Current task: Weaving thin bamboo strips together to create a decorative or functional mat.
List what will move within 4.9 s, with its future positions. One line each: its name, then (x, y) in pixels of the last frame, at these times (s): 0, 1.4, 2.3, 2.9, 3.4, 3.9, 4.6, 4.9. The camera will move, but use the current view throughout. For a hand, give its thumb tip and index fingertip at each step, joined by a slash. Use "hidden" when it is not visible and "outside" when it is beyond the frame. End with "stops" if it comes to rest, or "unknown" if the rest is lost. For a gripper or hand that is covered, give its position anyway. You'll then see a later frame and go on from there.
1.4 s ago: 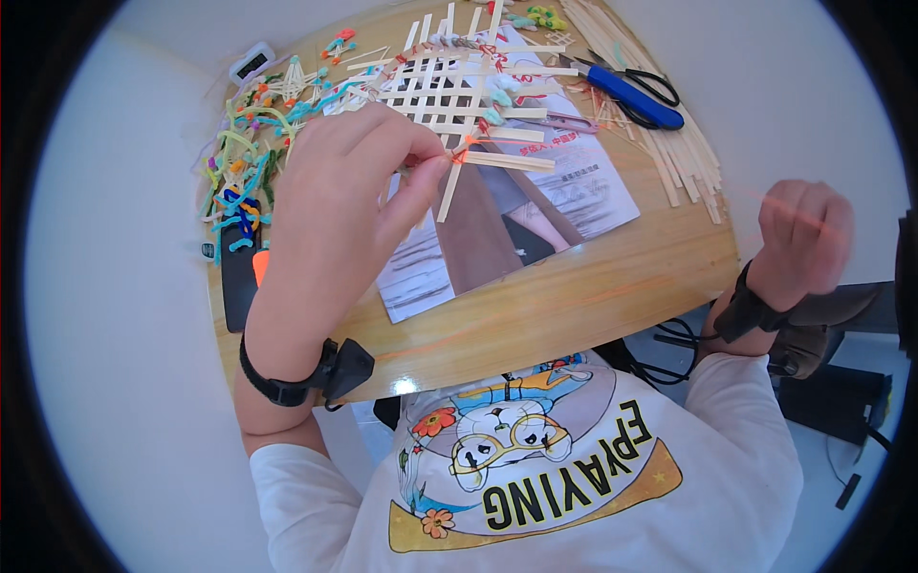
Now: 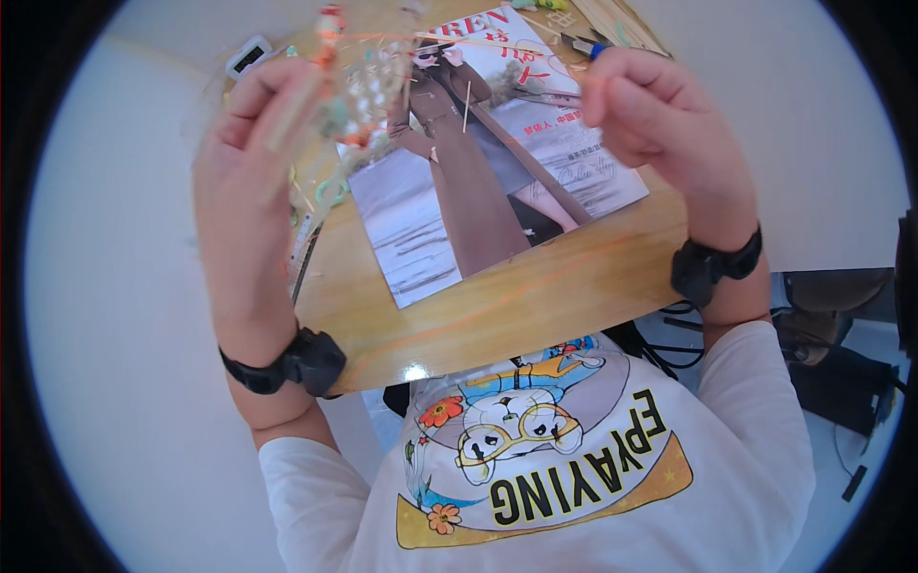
woven bamboo lattice mat: (359, 89) (279, 41) (283, 67) (375, 66) (244, 51) (393, 127) (469, 155) (469, 155)
long orange thread: (488, 46) (460, 190) (509, 226) (520, 216) (716, 222) (644, 294) (547, 268) (561, 253)
left hand: (293, 102)/(305, 71) (212, 104)/(230, 87) (211, 112)/(227, 95) (330, 110)/(335, 99) (181, 92)/(191, 65) (333, 177)/(329, 167) (470, 190)/(505, 179) (447, 141)/(475, 125)
right hand: (611, 89)/(589, 123) (727, 95)/(706, 103) (612, 205)/(586, 170) (555, 157)/(524, 173) unknown

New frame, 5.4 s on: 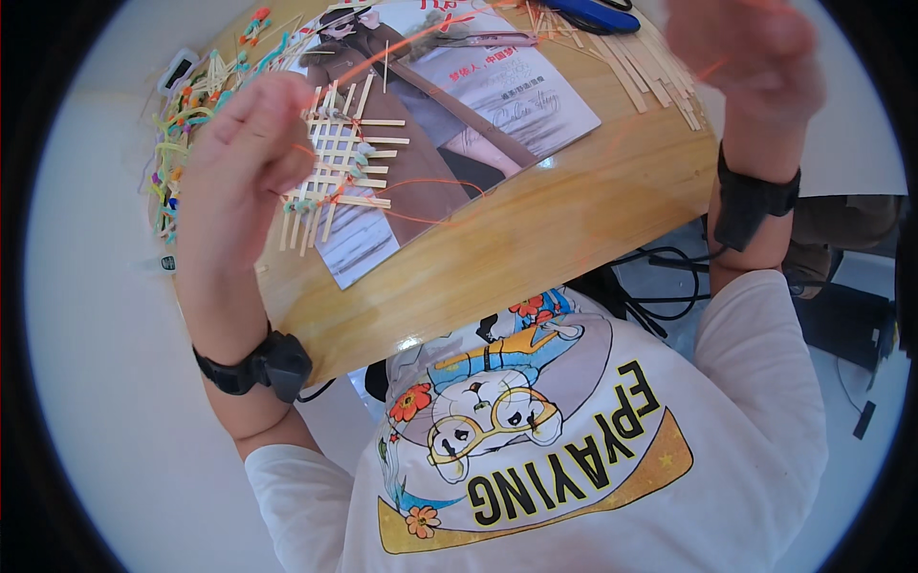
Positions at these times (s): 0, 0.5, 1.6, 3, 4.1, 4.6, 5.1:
long orange thread: (409, 43) (559, 152) (460, 29) (535, 96) (425, 211) (445, 211) (462, 212)
left hand: (278, 86)/(316, 113) (425, 207)/(429, 174) (272, 93)/(311, 122) (425, 163)/(430, 170) (386, 173)/(383, 174) (358, 209)/(367, 191) (350, 206)/(348, 178)

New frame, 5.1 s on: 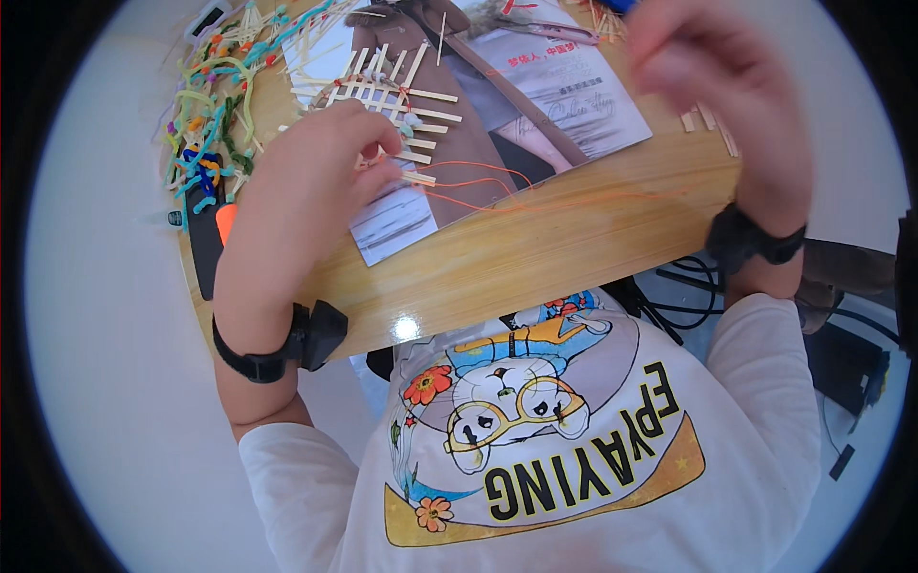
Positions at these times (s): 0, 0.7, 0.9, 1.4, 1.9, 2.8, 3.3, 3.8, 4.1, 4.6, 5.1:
woven bamboo lattice mat: (366, 100) (346, 105) (349, 31) hidden hidden hidden hidden hidden hidden outside hidden
long orange thread: (516, 198) (486, 178) (518, 188) (488, 169) (480, 164) (498, 186) (493, 182) (495, 189) (494, 186) (427, 151) (528, 152)
left hand: (382, 175)/(384, 145) (358, 151)/(353, 133) (356, 104)/(346, 100) outside outside outside (368, 10)/outside outside outside outside (301, 4)/outside
right hand: (653, 70)/(641, 54) (526, 217)/(530, 217) (567, 94)/(568, 99) unknown

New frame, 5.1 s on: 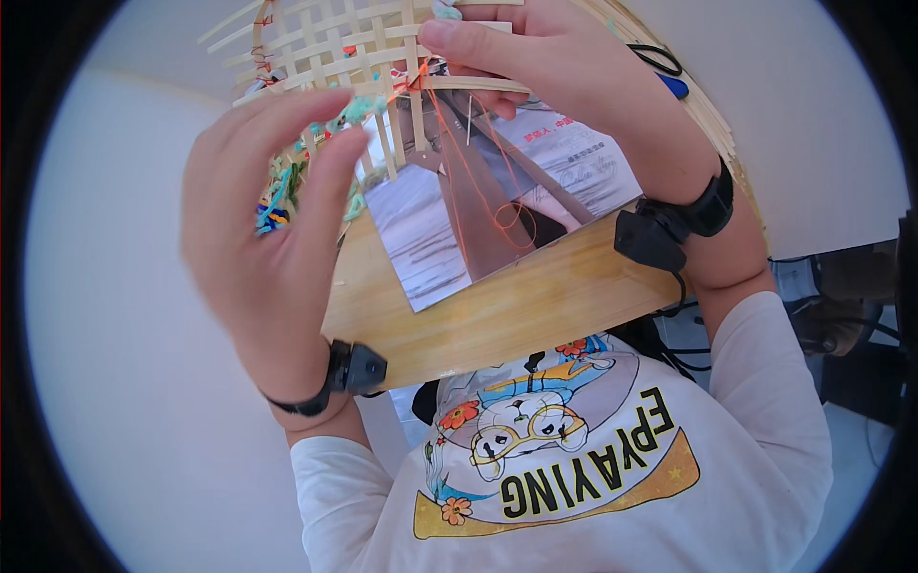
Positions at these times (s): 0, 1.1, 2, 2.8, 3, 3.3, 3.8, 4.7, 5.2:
woven bamboo lattice mat: (349, 43) (354, 56) (332, 58) (313, 64) (321, 62) (347, 60) (331, 66) (419, 101) (394, 97)
long orange thread: (502, 218) (458, 209) (470, 149) (509, 163) (515, 164) (429, 159) (478, 95) (464, 169) (510, 131)
left hand: (363, 130)/(345, 92) (351, 113)/(350, 104) (359, 102)/(353, 94) (338, 108)/(335, 100) (343, 109)/(341, 100) (361, 115)/(361, 105) (352, 120)/(340, 111) (421, 152)/(411, 148) (399, 148)/(388, 144)
right hand: (414, 38)/(411, 81) (472, 119)/(478, 119) (517, 249)/(490, 257) (735, 184)/(710, 163) (659, 115)/(621, 79) (486, 130)/(447, 99) (556, 107)/(543, 113) (481, 151)/(464, 150) (544, 141)/(545, 144)

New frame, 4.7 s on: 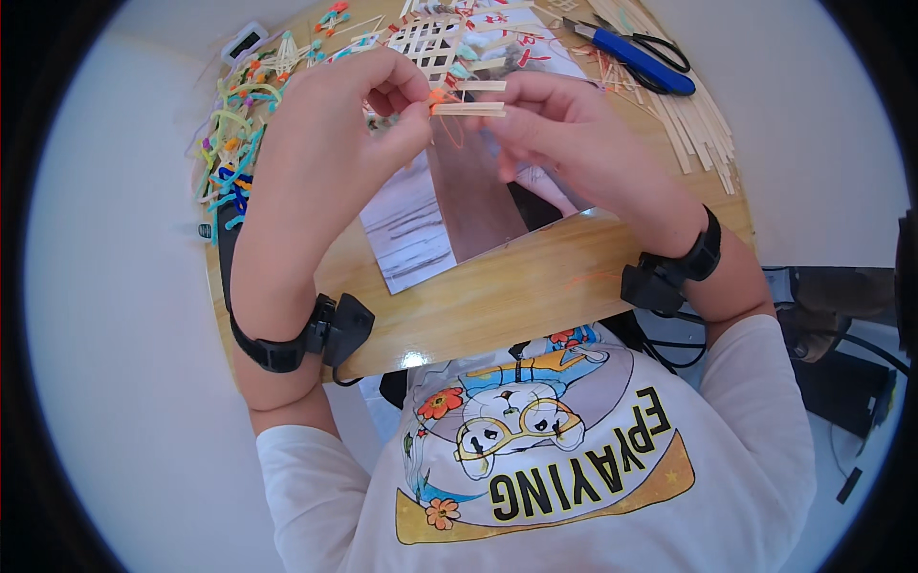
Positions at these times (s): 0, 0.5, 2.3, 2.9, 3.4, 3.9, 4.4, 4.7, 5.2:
woven bamboo lattice mat: (419, 50) (389, 43) (497, 74) (280, 43) (125, 95) (176, 50) (273, 9) outside (410, 5)
long orange thread: (456, 135) (507, 99) (496, 89) outside outside (460, 154) (462, 160) (441, 157) (463, 154)
left hand: (413, 110)/(402, 104) (388, 103)/(375, 97) (483, 97)/(463, 77) (212, 33)/(217, 35) (72, 146)/(82, 130) unknown
right hand: (487, 115)/(462, 112) (547, 113)/(546, 117) (510, 115)/(493, 107) (636, 55)/(615, 65) (715, 66)/(699, 78) (660, 101)/(659, 90) (590, 285)/(588, 274) (589, 218)/(593, 212) (486, 52)/(464, 10)

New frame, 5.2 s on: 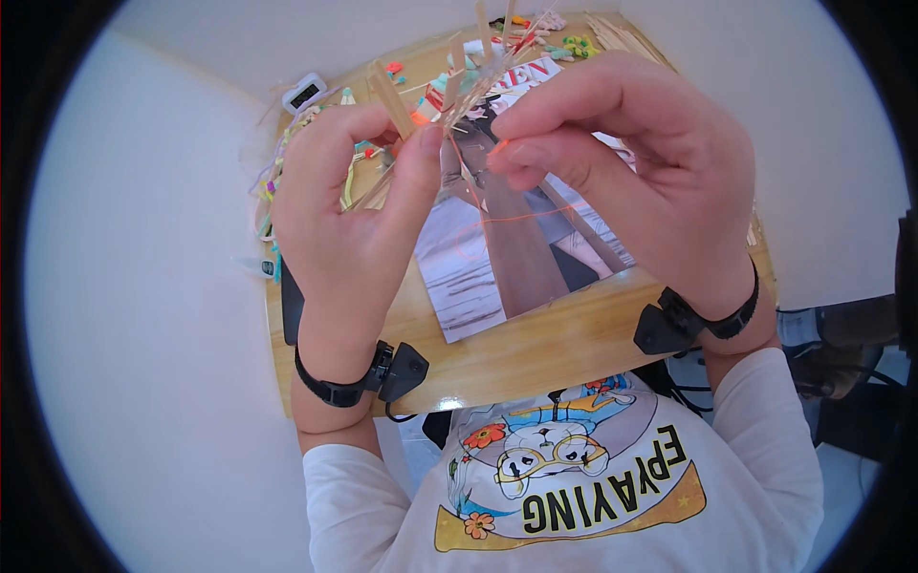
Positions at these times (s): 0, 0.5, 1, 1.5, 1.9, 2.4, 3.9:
woven bamboo lattice mat: (466, 89) (494, 86) (474, 140) (482, 142) (487, 144) (485, 142) (472, 135)
long orange thread: (509, 216) (507, 217) (522, 215) (533, 214) (536, 214) (490, 139) (536, 215)
left hand: (428, 140)/(394, 134) (477, 148)/(454, 115) (443, 126)/(454, 110) (454, 153)/(449, 131) (464, 162)/(450, 109) (458, 157)/(442, 100) (467, 163)/(451, 127)
right hand: (529, 142)/(512, 107) (501, 152)/(500, 127) (515, 138)/(507, 116) (515, 136)/(507, 118) (519, 139)/(513, 116) (520, 148)/(514, 122) (513, 152)/(502, 118)

